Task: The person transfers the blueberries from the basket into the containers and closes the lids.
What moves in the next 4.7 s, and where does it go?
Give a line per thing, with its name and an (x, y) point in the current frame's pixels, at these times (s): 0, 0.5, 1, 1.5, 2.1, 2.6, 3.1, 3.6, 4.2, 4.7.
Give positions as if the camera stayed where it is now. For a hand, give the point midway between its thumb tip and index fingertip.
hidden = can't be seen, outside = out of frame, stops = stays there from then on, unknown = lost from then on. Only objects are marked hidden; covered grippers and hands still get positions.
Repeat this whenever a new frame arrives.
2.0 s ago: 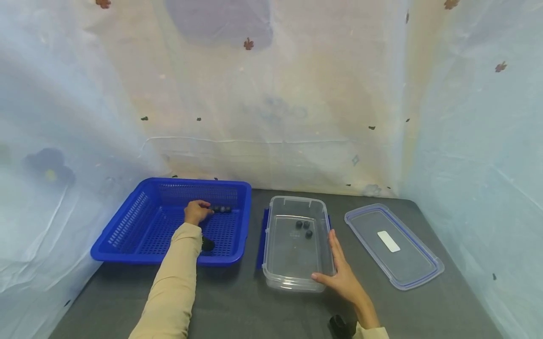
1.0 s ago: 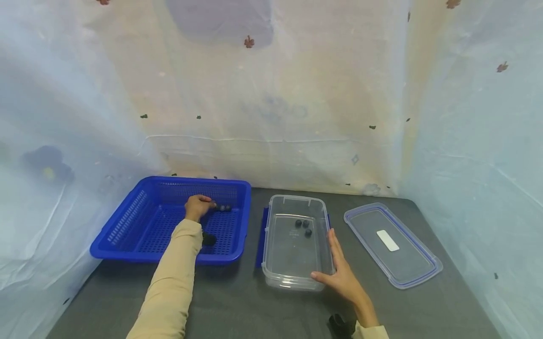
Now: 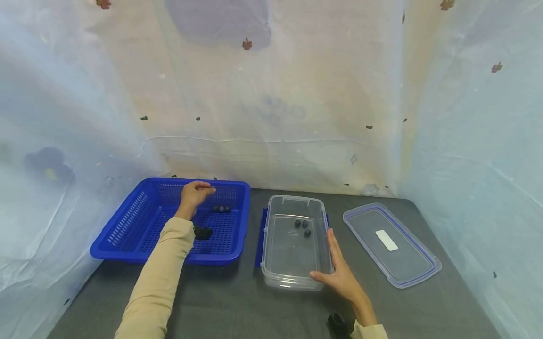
blueberry: (214, 188) (220, 181) (231, 177) (251, 178) (276, 180) (295, 189) (304, 199) (305, 208) (304, 220) (304, 227)
left hand: (207, 189) (215, 181) (227, 178) (247, 179) (273, 181) (293, 191) (302, 201) (302, 211) (301, 223) (300, 229)

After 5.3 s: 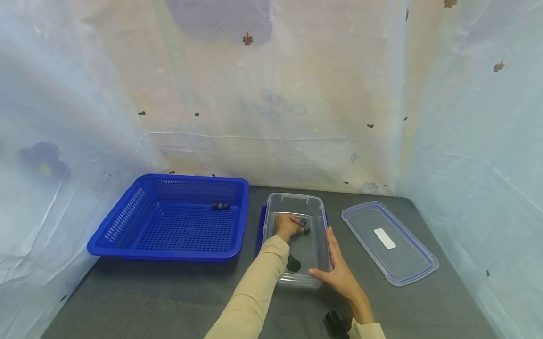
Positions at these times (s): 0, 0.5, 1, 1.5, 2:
left hand: (298, 229) (301, 222) (302, 210) (296, 200) (278, 190)

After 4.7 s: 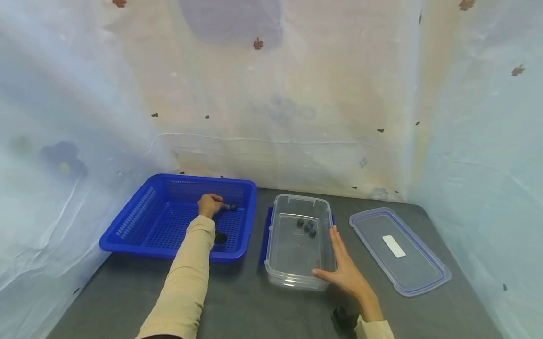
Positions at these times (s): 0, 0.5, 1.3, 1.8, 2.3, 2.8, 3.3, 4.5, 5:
blueberry: (223, 206) (224, 207) (224, 203) (221, 189) (222, 181) (228, 178) (239, 177) (281, 185) (302, 192)
left hand: (218, 204) (219, 208) (218, 203) (215, 190) (217, 182) (224, 179) (235, 178) (278, 187) (300, 194)

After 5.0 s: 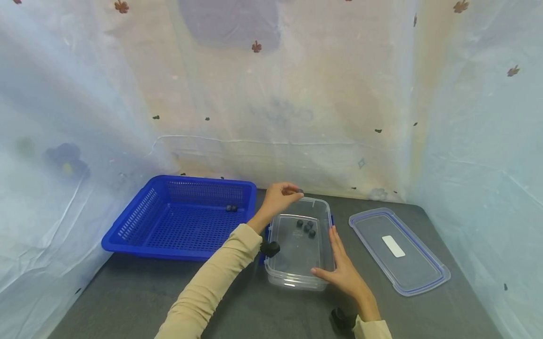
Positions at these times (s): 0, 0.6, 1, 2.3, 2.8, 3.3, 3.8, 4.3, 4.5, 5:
blueberry: (300, 192) (306, 198) (309, 206) (306, 220) stops
left hand: (298, 194) (304, 200) (306, 208) (304, 223) (303, 224) (304, 216) (308, 205) (305, 199) (303, 196) (286, 188)

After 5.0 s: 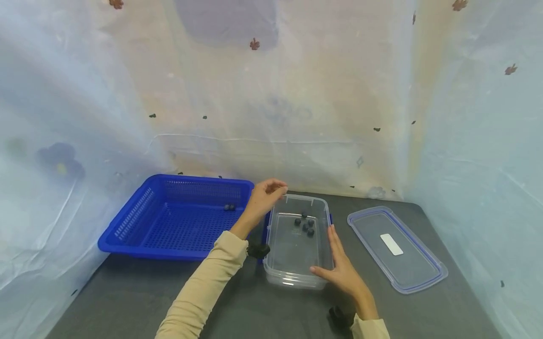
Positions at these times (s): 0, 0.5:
left hand: (284, 188) (254, 181)

